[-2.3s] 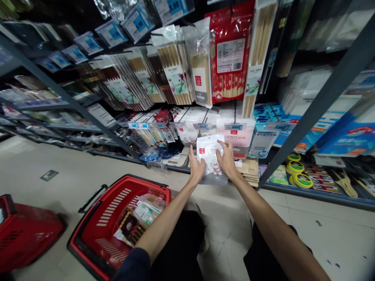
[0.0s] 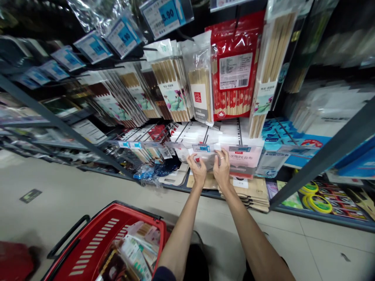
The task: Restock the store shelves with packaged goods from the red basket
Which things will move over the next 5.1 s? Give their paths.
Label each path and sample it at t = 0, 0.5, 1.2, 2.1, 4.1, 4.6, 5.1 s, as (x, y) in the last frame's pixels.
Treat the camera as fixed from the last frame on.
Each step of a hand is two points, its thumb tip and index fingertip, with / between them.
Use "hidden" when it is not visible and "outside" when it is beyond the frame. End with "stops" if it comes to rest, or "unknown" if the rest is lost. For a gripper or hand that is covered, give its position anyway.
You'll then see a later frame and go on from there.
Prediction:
slim chopstick pack with green label: hidden hidden hidden hidden hidden (136, 255) (117, 257)
right hand: (218, 157)/(214, 151) (216, 158)/(215, 148) (212, 159)/(216, 148) (212, 160)/(216, 146) (205, 207)/(209, 202) (209, 207)/(212, 202) (202, 211)/(202, 208)

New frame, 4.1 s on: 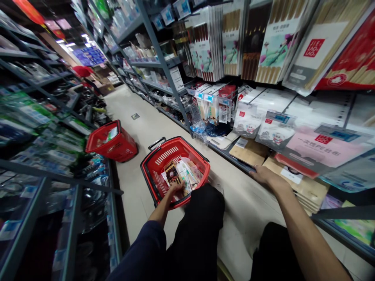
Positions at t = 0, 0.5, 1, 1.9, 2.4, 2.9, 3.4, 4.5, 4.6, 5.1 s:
slim chopstick pack with green label: hidden (187, 173) (185, 165) outside outside outside hidden hidden hidden hidden
right hand: (250, 172)/(253, 171) (253, 174)/(256, 173) (249, 171)/(248, 171) (373, 161)/(346, 165) (374, 162)/(361, 157) outside unknown

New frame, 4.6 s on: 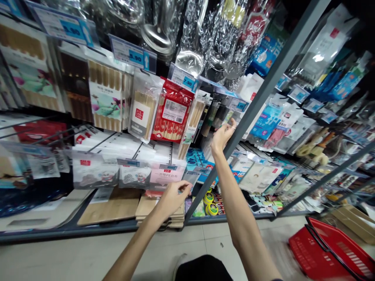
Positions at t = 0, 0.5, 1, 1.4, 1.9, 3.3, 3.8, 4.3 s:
left hand: (192, 185)/(194, 190) (193, 186)/(195, 191) (190, 177)/(191, 180) (190, 180)/(192, 184) (193, 181)/(194, 186) (219, 116)/(221, 115) (237, 106)/(235, 105) (237, 105)/(233, 100)
right hand: (227, 123)/(230, 118) (231, 117)/(234, 110) (232, 113)/(234, 109) (230, 113)/(233, 108) (231, 113)/(230, 110) (232, 112)/(231, 110) (238, 110)/(234, 107) (238, 107)/(234, 107)

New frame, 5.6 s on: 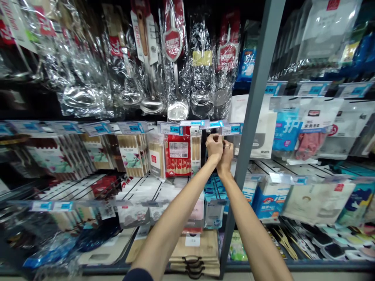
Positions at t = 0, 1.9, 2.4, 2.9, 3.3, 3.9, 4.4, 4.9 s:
slim chopstick pack with green label: hidden hidden hidden outside outside (204, 219) (201, 211) (216, 176)

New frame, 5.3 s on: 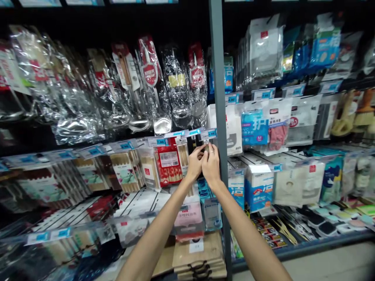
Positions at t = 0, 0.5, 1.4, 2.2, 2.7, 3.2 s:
left hand: (209, 153)/(207, 144) (209, 145)/(209, 141) (208, 149)/(205, 139) (203, 147)/(204, 146) (204, 147)/(204, 143) (201, 153)/(202, 149)
right hand: (207, 152)/(206, 143) (207, 145)/(207, 137) (207, 140)/(207, 139) (208, 140)/(207, 139) (208, 139)/(210, 136) (205, 140)/(206, 141)

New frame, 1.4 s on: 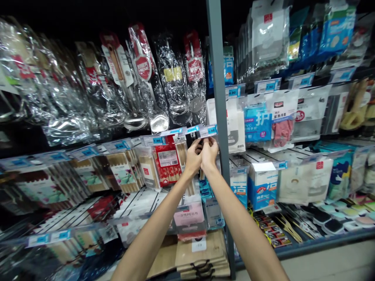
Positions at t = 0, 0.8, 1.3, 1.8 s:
left hand: (208, 147)/(204, 137) (203, 145)/(203, 144) (204, 145)/(204, 141) (201, 151)/(202, 148)

